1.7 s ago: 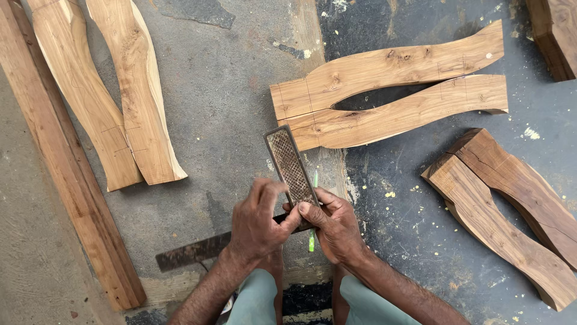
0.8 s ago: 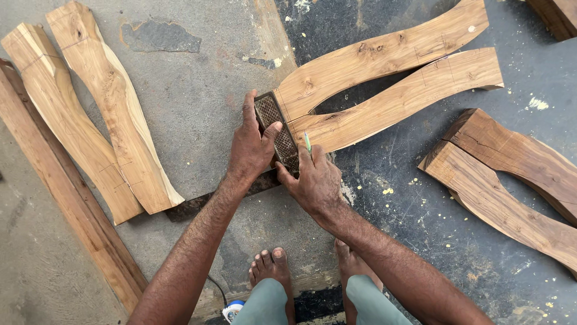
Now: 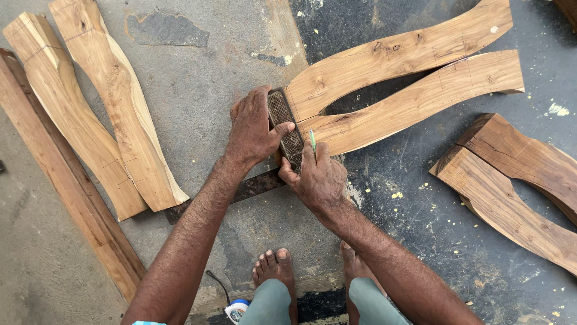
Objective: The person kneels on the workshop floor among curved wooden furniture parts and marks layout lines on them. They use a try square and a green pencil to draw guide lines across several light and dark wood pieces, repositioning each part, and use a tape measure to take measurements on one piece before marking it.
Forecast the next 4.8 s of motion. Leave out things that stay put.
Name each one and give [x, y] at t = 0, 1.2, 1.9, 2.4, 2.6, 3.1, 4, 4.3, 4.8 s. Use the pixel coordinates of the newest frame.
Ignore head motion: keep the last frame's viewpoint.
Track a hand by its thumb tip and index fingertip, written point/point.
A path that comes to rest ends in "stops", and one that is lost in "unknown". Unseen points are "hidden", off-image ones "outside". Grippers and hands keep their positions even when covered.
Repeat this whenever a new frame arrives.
metal try square: [263, 183] [268, 174] stops
green pencil: [313, 141] [349, 157] [327, 146] [327, 145] [341, 151] [391, 145] [346, 166] [309, 91] [370, 121]
left hand: [297, 127]/[269, 89] [305, 150]/[287, 85] [303, 146]/[287, 81] [303, 145]/[287, 81] [303, 144]/[287, 81] [303, 143]/[287, 80] [303, 145]/[288, 81] [303, 144]/[289, 82] [297, 163]/[262, 124]
right hand: [284, 164]/[309, 141] [331, 167]/[333, 149] [312, 168]/[317, 144] [311, 169]/[316, 144] [323, 168]/[325, 138] [374, 143]/[360, 133] [339, 174]/[335, 166] [301, 95]/[300, 79] [357, 121]/[350, 115]

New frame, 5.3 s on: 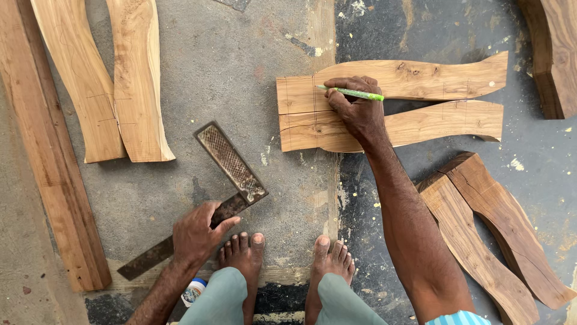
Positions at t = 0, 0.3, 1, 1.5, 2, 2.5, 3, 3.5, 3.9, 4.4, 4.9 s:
metal try square: [227, 209] [223, 227] stops
green pencil: [350, 92] [356, 93] [354, 124] [355, 126] [381, 125] [386, 153] [391, 133] [370, 159] [369, 157] [369, 155] [418, 124]
curved light wooden leg with pale edge: [397, 128] [397, 128] [397, 128] [397, 128] [397, 128] [386, 138] [400, 127] [391, 153] [393, 152] stops
left hand: [237, 222]/[219, 206] [233, 237]/[213, 223] [234, 233]/[213, 218] [235, 231]/[215, 217] [236, 231]/[215, 223] [291, 152]/[271, 111] [310, 153]/[285, 110] [310, 168]/[302, 138] [308, 169]/[302, 139] [308, 169]/[303, 140] [302, 137]/[291, 112]
right hand: [331, 92]/[329, 86] [334, 94]/[332, 89] [334, 123]/[331, 115] [334, 127]/[333, 120] [363, 114]/[360, 108] [371, 156]/[377, 135] [363, 124]/[357, 120] [342, 160]/[339, 153] [341, 161]/[338, 156] [340, 162]/[338, 157] [396, 111]/[382, 104]

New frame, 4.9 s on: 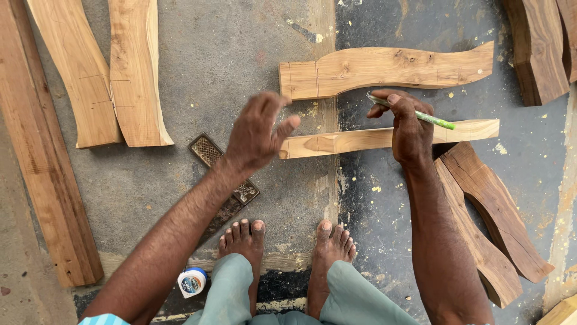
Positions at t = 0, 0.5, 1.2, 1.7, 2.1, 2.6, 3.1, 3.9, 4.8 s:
green pencil: [411, 112] [372, 106] [374, 120] [377, 116] [378, 114] [377, 117] [384, 164] [365, 168] [380, 91]
curved light wooden leg with dark knots: [387, 67] [400, 63] [398, 68] [399, 68] [399, 68] [398, 66] [398, 68] [399, 65] [371, 86]
left hand: [299, 125]/[287, 101] [301, 110]/[304, 88] [305, 127]/[310, 93] [304, 125]/[310, 92] [304, 122]/[309, 91] [303, 119]/[308, 88] [303, 115]/[307, 87] [304, 107]/[308, 83] [222, 199]/[237, 167]
right hand: [390, 99]/[376, 93] [343, 105]/[339, 97] [343, 114]/[340, 105] [345, 110]/[342, 101] [348, 107]/[343, 100] [346, 114]/[342, 106] [351, 161]/[348, 158] [335, 165]/[333, 158] [363, 104]/[370, 72]

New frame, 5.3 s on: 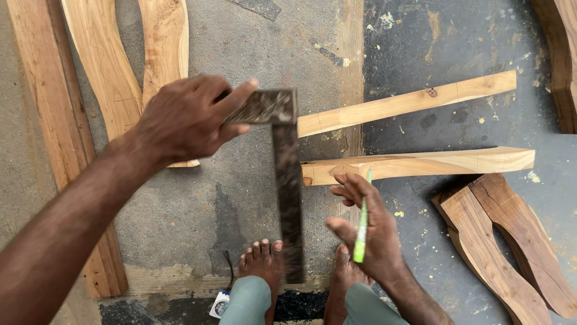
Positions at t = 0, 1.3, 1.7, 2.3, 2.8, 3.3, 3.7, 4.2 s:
metal try square: [287, 155] [334, 140] stops
green pencil: [363, 217] [362, 204] [363, 203] [372, 188] [378, 170] [359, 150] stops
left hand: [244, 132]/[248, 89] [302, 146]/[310, 97] stops
right hand: [332, 217]/[351, 176] [333, 205]/[356, 181] [334, 204]/[356, 180] [352, 179]/[368, 159] [368, 153]/[362, 140] [344, 138]/[346, 128] stops

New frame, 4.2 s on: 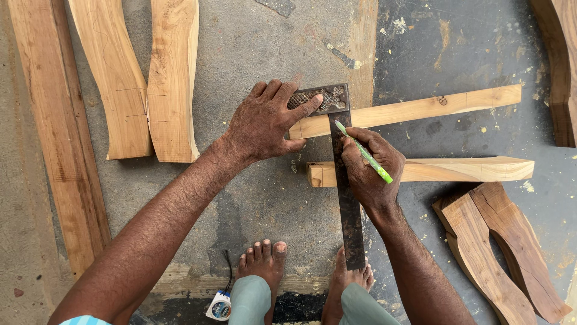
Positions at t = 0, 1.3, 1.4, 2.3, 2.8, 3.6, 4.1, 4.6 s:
metal try square: [339, 142] [342, 140] [342, 142] [272, 172] [277, 177] [277, 177] [277, 177] [292, 119]
green pencil: [364, 152] [350, 179] [398, 154] [351, 107] [374, 129] [367, 132] [370, 120] [392, 225]
curved light wooden leg with dark knots: [407, 112] [407, 112] [407, 112] [404, 100] [407, 107] [408, 110] [399, 112] [396, 112]
curved light wooden leg with pale edge: [421, 170] [421, 170] [421, 170] [421, 170] [421, 170] [421, 170] [421, 170] [427, 190]
left hand: [303, 145]/[319, 97] [306, 149]/[321, 99] [314, 142]/[313, 83] [265, 158]/[240, 113] [297, 156]/[298, 107] [297, 158]/[299, 108] [285, 180]/[260, 113] [243, 113]/[223, 75]
right hand: [348, 140]/[350, 132] [340, 166]/[345, 155] [382, 139]/[381, 129] [334, 112]/[332, 95] [347, 121]/[342, 114] [338, 120]/[339, 113] [349, 147]/[356, 95] [374, 227]/[370, 202]

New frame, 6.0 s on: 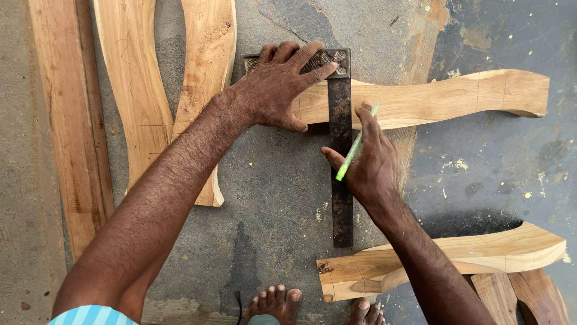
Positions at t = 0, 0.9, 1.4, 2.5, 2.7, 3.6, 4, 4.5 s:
metal try square: [340, 110] [343, 110] [343, 110] [345, 90] [343, 104] [63, 116] [345, 214] [359, 209]
green pencil: [356, 144] [359, 145] [359, 144] [342, 114] [343, 137] [424, 187] [424, 169] [427, 168]
curved light wooden leg with pale edge: [446, 255] [446, 255] [446, 255] [446, 255] [446, 255] [429, 201] [433, 192] [434, 190]
left hand: [302, 135]/[332, 68] [304, 137]/[335, 70] [302, 137]/[334, 69] [304, 133]/[334, 69] [306, 133]/[336, 69] [119, 95]/[79, 64] [318, 180]/[344, 137] [321, 189]/[357, 151]
right hand: [327, 153]/[363, 109] [330, 150]/[350, 114] [329, 151]/[348, 116] [330, 108]/[335, 93] [334, 131]/[336, 120] [413, 197]/[412, 175] [404, 185]/[411, 158] [405, 182]/[411, 158]

